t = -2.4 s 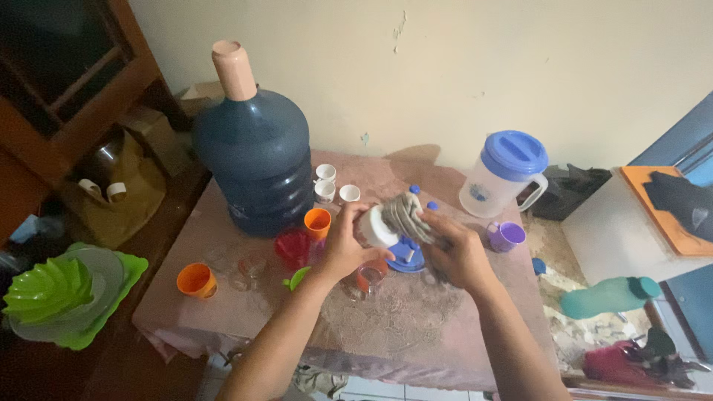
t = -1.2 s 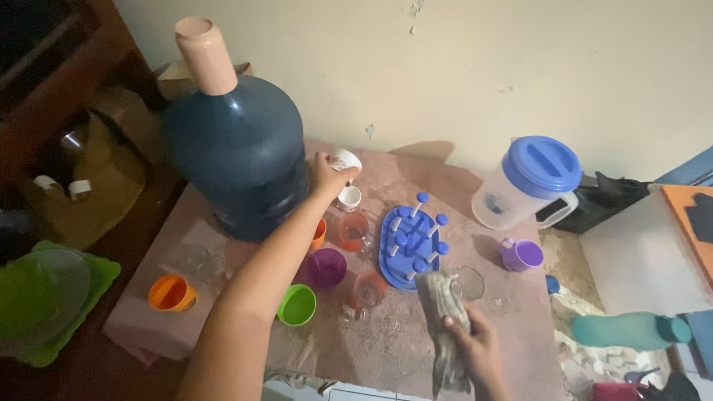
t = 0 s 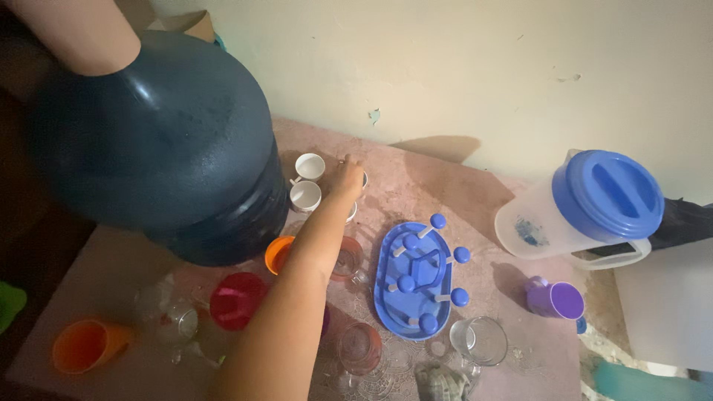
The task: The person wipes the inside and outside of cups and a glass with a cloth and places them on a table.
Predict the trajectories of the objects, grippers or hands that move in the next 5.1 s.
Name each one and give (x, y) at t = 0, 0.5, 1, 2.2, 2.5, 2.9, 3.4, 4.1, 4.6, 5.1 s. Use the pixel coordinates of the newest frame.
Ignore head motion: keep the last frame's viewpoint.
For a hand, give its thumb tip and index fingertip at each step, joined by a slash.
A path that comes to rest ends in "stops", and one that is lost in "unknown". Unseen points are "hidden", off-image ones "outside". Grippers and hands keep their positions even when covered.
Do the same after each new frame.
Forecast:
gray checked cloth: hidden hidden (444, 382) outside outside outside outside outside outside outside
white floral teacup: (310, 168) (315, 141) (320, 114) outside outside outside outside outside outside outside
left hand: (359, 182)/(359, 162) (339, 161)/(316, 138) (335, 130)/(309, 97) (337, 296)/(378, 288) (332, 316)/(366, 286) (361, 342)/(372, 301) (376, 369)/(380, 319) (358, 353)/(371, 307) (381, 378)/(374, 315) outside/(384, 345)

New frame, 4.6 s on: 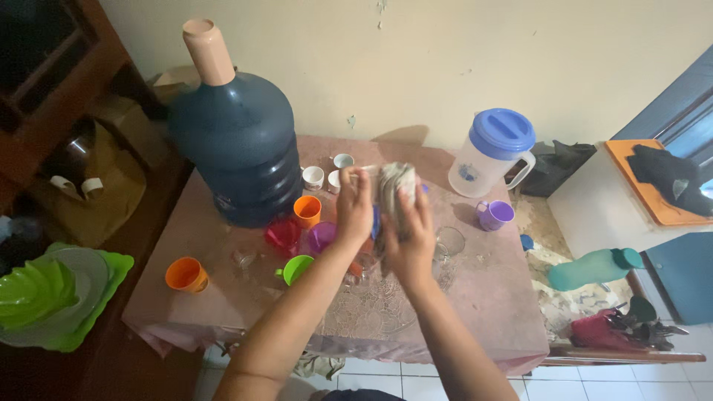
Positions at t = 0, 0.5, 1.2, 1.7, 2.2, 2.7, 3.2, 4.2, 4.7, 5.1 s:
gray checked cloth: (396, 192) (404, 190) (379, 208) (380, 206) (395, 214) (405, 228) (431, 196) (417, 216) (439, 197) (408, 212)
white floral teacup: (371, 185) (378, 189) (368, 175) (368, 175) (365, 181) (381, 187) (398, 200) (383, 203) (407, 205) (374, 191)
left hand: (363, 173)/(359, 169) (367, 180)/(365, 177) (348, 171)/(353, 171) (350, 171)/(354, 171) (350, 172)/(352, 166) (380, 193)/(364, 159) (388, 208)/(381, 186) (365, 202)/(370, 176) (410, 231)/(389, 185) (380, 210)/(359, 172)
right hand: (384, 216)/(399, 189) (394, 217)/(412, 189) (377, 241)/(386, 214) (377, 238)/(388, 209) (390, 225)/(408, 197) (415, 204)/(419, 179) (415, 216)/(445, 181) (399, 233)/(434, 197) (417, 210)/(456, 185) (400, 235)/(422, 200)

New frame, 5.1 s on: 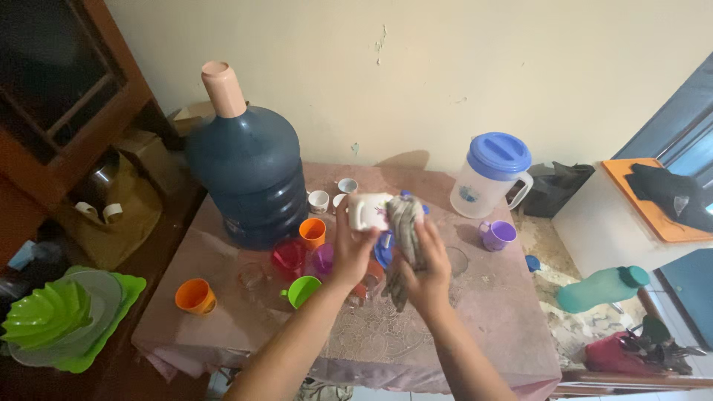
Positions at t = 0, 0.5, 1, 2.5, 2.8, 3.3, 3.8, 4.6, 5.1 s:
gray checked cloth: (404, 232) (408, 232) (400, 229) (397, 230) (378, 245) (396, 234) (363, 245) (371, 253) (364, 234)
white floral teacup: (371, 212) (368, 212) (364, 214) (371, 236) (354, 218) (374, 249) (348, 233) (342, 227) (355, 248)
left hand: (377, 230)/(357, 195) (372, 229)/(352, 201) (358, 222)/(355, 197) (352, 221)/(368, 222) (330, 207)/(354, 207) (357, 232)/(378, 242) (338, 227)/(357, 226) (317, 220)/(341, 216) (340, 235)/(362, 238)
right hand: (398, 254)/(417, 220) (406, 256)/(415, 225) (397, 252)/(410, 224) (394, 243)/(404, 213) (377, 273)/(383, 240) (392, 251)/(402, 220) (369, 276)/(372, 246) (369, 273)/(378, 244) (363, 255)/(370, 223)

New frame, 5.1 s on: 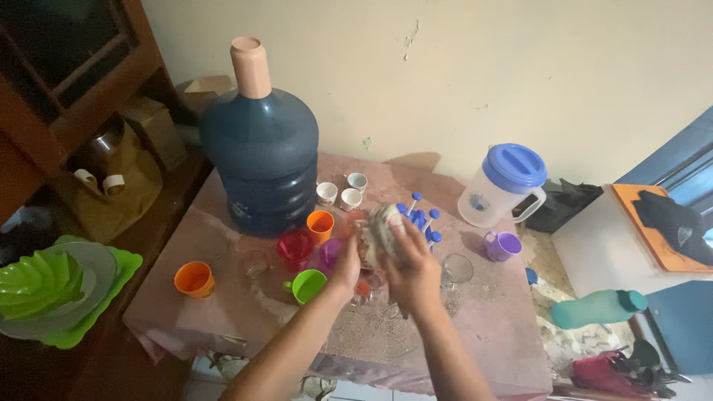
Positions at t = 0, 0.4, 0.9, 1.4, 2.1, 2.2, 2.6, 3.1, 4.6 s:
gray checked cloth: (385, 234) (399, 242) (382, 236) (405, 230) (405, 238) (408, 242) (417, 271) (453, 267) (419, 242)
white floral teacup: (365, 245) (366, 226) (366, 222) (377, 223) (379, 232) (381, 234) (389, 226) (391, 224) (381, 215)
left hand: (353, 230)/(372, 235) (343, 213)/(368, 219) (353, 211)/(375, 216) (357, 207)/(370, 206) (364, 215)/(374, 217) (365, 214)/(378, 216) (407, 233)/(384, 204) (399, 246)/(387, 190) (353, 201)/(369, 196)
right hand: (382, 255)/(394, 224) (393, 251)/(408, 227) (380, 264)/(396, 235) (399, 241)/(416, 216) (397, 252)/(416, 225) (400, 254)/(419, 228) (414, 270)/(428, 243) (452, 262)/(458, 236) (418, 268)/(426, 239)

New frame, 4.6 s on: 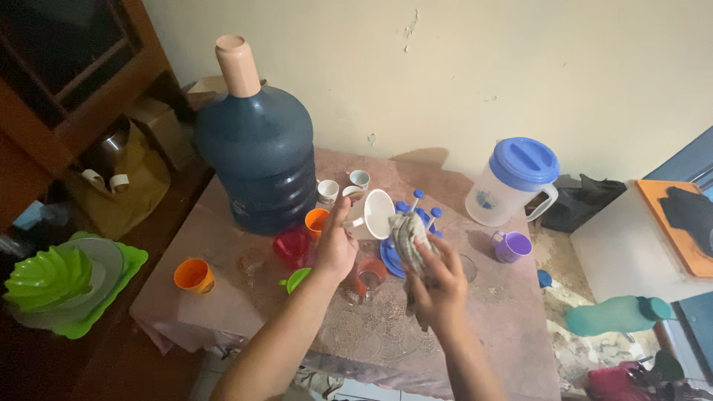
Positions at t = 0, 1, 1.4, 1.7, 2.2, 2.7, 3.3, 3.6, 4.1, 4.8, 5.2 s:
gray checked cloth: (409, 243) (392, 251) (404, 224) (416, 233) (393, 218) (405, 245) (414, 260) (395, 243) (417, 281) (420, 279) (400, 233)
white floral teacup: (372, 215) (371, 217) (384, 247) (382, 225) (371, 219) (371, 200) (374, 209) (379, 220) (384, 225) (391, 219) (389, 210)
left hand: (342, 201)/(361, 195) (346, 202)/(363, 200) (372, 224)/(386, 222) (355, 207)/(373, 205) (363, 196)/(380, 197) (349, 188)/(362, 185) (364, 196)/(372, 183) (375, 203)/(380, 198) (382, 209)/(386, 196) (387, 215)/(392, 190) (383, 206)/(392, 190)
right hand: (407, 270)/(415, 241) (392, 280)/(401, 254) (407, 253)/(412, 226) (412, 250)/(422, 225) (395, 246)/(401, 219) (401, 246)/(412, 224) (420, 244)/(409, 235) (395, 254)/(394, 232) (406, 243)/(400, 237) (415, 240)/(408, 235) (403, 248)/(402, 233)

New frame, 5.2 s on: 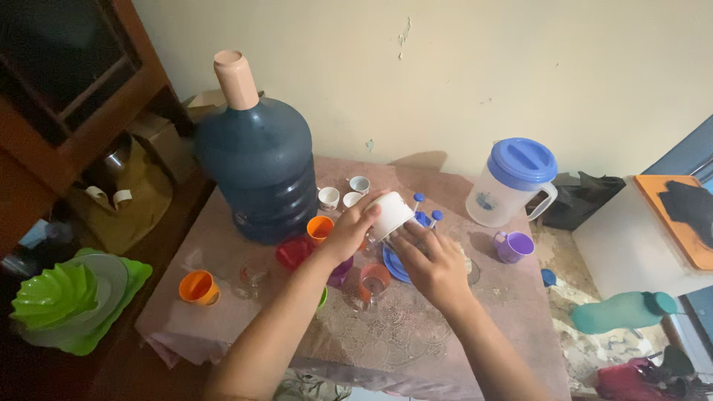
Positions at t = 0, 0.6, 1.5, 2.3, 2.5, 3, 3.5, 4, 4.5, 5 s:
gray checked cloth: (399, 236) (413, 253) (401, 232) (412, 255) (388, 234) (405, 268) (399, 269) (414, 264) (404, 225) (409, 231)
white floral teacup: (388, 214) (397, 205) (395, 204) (387, 206) (386, 206) (389, 205) (384, 209) (360, 200) (373, 218) (372, 222)
left hand: (381, 210)/(390, 195) (384, 211)/(378, 187) (381, 207)/(380, 200) (377, 204)/(383, 189) (375, 202)/(375, 189) (369, 204)/(380, 204) (378, 211)/(380, 201) (366, 207)/(348, 188) (389, 246)/(371, 198) (391, 249)/(371, 196)
right hand: (402, 251)/(400, 236) (402, 241)/(407, 223) (400, 243)/(403, 224) (398, 241)/(401, 222) (390, 243)/(393, 225) (404, 232)/(399, 223) (394, 237)/(392, 227) (425, 243)/(415, 232) (407, 248)/(413, 220) (406, 249)/(415, 223)

